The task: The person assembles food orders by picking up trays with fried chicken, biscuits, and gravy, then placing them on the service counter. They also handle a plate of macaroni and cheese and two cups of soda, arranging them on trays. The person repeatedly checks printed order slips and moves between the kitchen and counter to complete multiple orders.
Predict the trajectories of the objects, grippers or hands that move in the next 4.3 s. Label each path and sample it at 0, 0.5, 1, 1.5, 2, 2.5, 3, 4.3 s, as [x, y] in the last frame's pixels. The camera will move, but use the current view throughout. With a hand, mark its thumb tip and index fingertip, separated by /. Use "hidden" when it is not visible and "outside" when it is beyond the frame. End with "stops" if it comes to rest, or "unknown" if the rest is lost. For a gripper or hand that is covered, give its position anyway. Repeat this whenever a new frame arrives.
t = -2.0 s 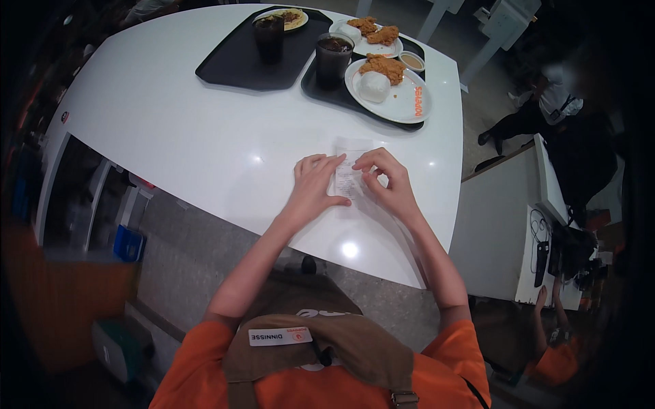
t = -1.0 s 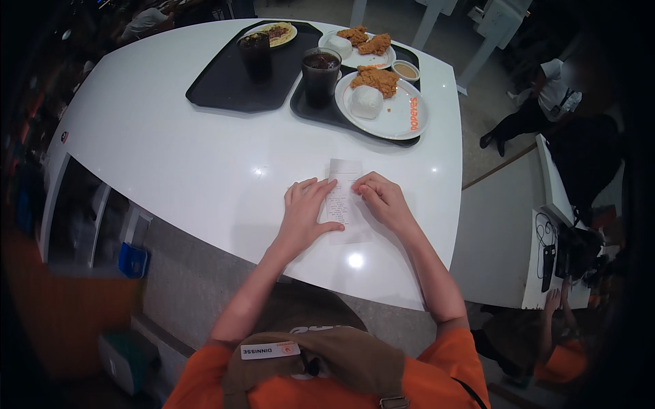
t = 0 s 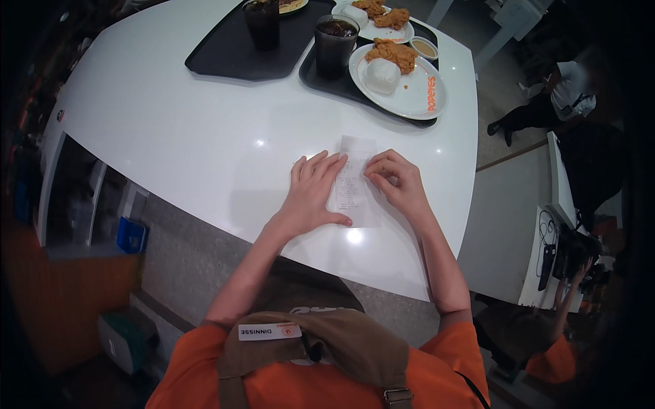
printed paper order slip: [357, 183] [357, 183] [357, 183] [357, 183] [332, 156] [310, 127] [313, 167] outside
white plate with one chicken piece and rice: [397, 82] [397, 82] [397, 82] [400, 80] [405, 86] [423, 94] [419, 258] [168, 382]
right hand: [374, 176]/[369, 172] [377, 174]/[371, 170] [449, 124]/[449, 118] [432, 106]/[438, 109] [440, 125]/[447, 119] [453, 145]/[462, 139] [421, 323]/[438, 315] [135, 382]/[143, 389]

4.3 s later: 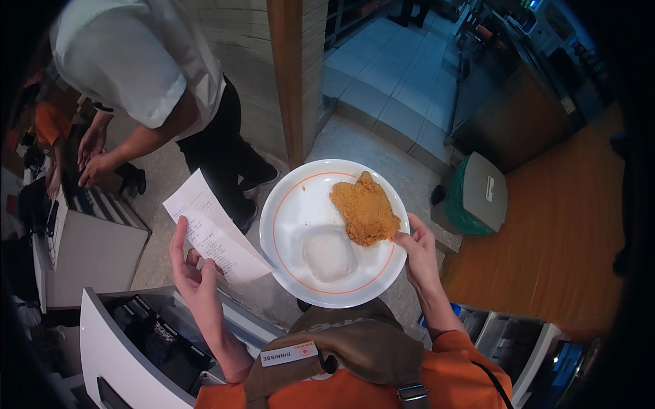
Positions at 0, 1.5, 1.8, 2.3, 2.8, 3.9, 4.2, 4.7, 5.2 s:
printed paper order slip: [214, 230] hidden outside outside outside outside outside outside outside
white plate with one chicken piece and rice: [335, 233] outside outside outside outside outside outside outside outside
left hand: [211, 262]/[183, 220] outside outside outside outside outside outside outside outside
right hand: [396, 232]/[392, 212] outside outside outside outside outside outside outside outside

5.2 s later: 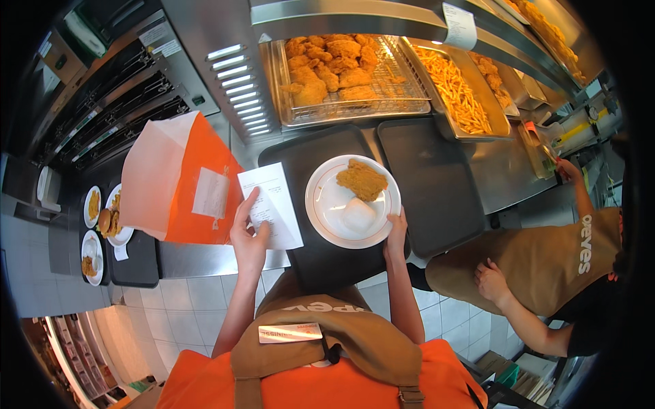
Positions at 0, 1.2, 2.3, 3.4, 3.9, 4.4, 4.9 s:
printed paper order slip: [271, 207] [269, 192] [269, 188] [259, 183] [279, 232] [199, 321] [108, 363]
white plate with one chicken piece and rice: [353, 201] [338, 200] [338, 200] [338, 200] [338, 200] [338, 200] hidden
left hand: [265, 225]/[258, 192] [267, 227]/[255, 175] [260, 231]/[255, 173] [263, 211]/[243, 168] [268, 254]/[272, 215] [205, 332]/[187, 309] [116, 370]/[105, 363]
right hand: [390, 216]/[390, 198] [291, 241]/[271, 208] [296, 237]/[277, 207] [329, 299]/[322, 280] [348, 332]/[353, 329] [227, 342]/[229, 329] [120, 342]/[121, 339]

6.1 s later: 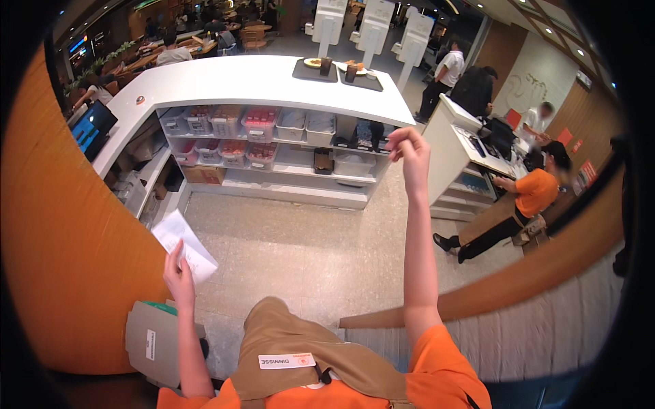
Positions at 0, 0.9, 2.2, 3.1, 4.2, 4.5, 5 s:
printed paper order slip: [185, 248] [252, 166] [258, 183] [308, 380] outside outside hidden
white plate with two chicken pieces and rice: [354, 70] [350, 74] [348, 42] [145, 213] hidden hidden hidden
left hand: [187, 268]/[184, 251] [258, 168]/[248, 168] [264, 188]/[254, 183] [310, 370]/[304, 381] outside outside unknown
right hand: [399, 145]/[388, 141] [359, 80]/[361, 84] [365, 45]/[362, 48] [170, 173]/[157, 177] unknown

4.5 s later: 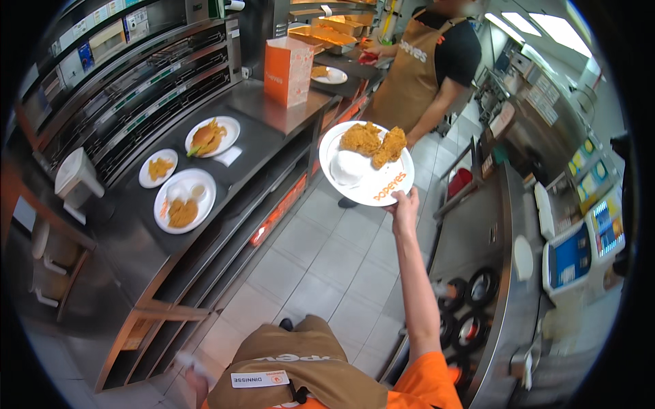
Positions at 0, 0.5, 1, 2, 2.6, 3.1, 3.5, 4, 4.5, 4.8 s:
printed paper order slip: [190, 365] [295, 126] [320, 86] [322, 65] [320, 65] [309, 72] stops
white plate with two chicken pieces and rice: [366, 164] [360, 112] [355, 81] [355, 71] [355, 76] [355, 85] [354, 79] [357, 100] stops
left hand: [202, 369]/[195, 356] [299, 140]/[292, 118] [323, 95]/[319, 82] [322, 75]/[319, 61] [321, 74]/[316, 60] [314, 81]/[306, 67] stops
right hand: [394, 193]/[399, 183] [381, 123]/[383, 120] [360, 86]/[352, 96] [340, 74]/[334, 80] [367, 78]/[362, 79] [378, 88]/[374, 88] [377, 83]/[374, 82] [380, 104]/[380, 104] [376, 108]/[378, 105] [375, 106]/[376, 105]

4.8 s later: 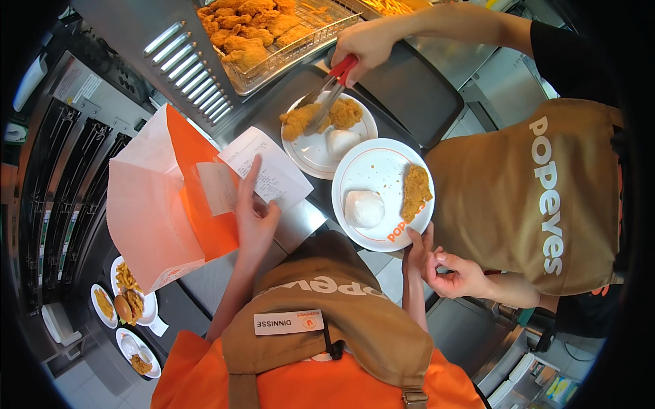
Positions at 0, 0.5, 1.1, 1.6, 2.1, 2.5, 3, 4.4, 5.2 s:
printed paper order slip: [266, 170] [264, 179] [274, 172] [290, 191] hidden hidden hidden hidden hidden
white plate with one chicken piece and rice: [329, 134] [329, 134] [329, 134] [329, 134] [329, 134] [329, 134] [324, 150] outside outside
white plate with two chicken pieces and rice: [383, 195] [376, 189] [368, 191] [375, 191] [362, 221] [328, 279] [311, 338] outside outside
left hand: [273, 206]/[258, 157] [272, 212]/[253, 164] [279, 208]/[264, 158] [288, 204]/[292, 191] [317, 262]/[324, 240] [314, 343]/[303, 316] [324, 388]/[307, 368] outside outside
right hand: [410, 229]/[417, 216] [401, 222]/[408, 212] [392, 226]/[400, 216] [408, 225]/[415, 213] [412, 218]/[408, 199] [373, 134]/[371, 133] [354, 137]/[353, 127] outside outside

